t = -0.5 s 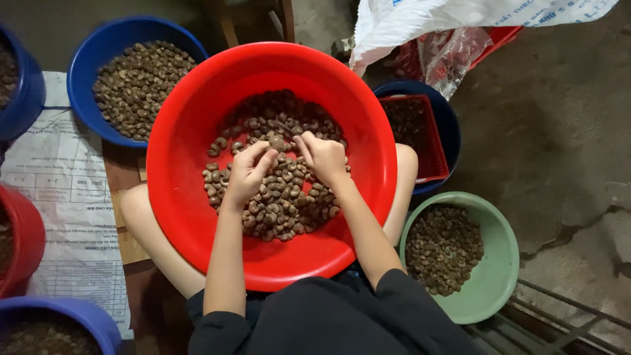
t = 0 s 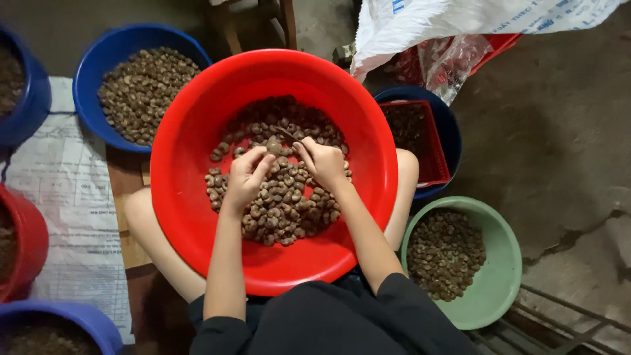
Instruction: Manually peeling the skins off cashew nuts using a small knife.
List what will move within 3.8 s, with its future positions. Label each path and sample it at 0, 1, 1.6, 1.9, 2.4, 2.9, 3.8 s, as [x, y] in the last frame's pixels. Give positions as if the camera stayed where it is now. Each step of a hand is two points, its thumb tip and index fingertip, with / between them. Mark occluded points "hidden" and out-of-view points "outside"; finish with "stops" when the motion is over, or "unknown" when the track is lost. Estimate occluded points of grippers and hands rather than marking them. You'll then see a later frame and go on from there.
small dark knife: [287, 135] [291, 140] [292, 136] [296, 139] [280, 145] [275, 146] [297, 135]
left hand: [275, 154]/[275, 165] [276, 153]/[279, 150] [280, 156]/[283, 156] [287, 167]/[278, 154] [273, 150]/[270, 136] [266, 151]/[261, 137] [281, 151]/[282, 149]
right hand: [297, 145]/[300, 149] [297, 146]/[308, 152] [295, 147]/[306, 154] [285, 151]/[292, 155] [288, 147]/[293, 154] [286, 151]/[296, 155] [286, 144]/[285, 146]

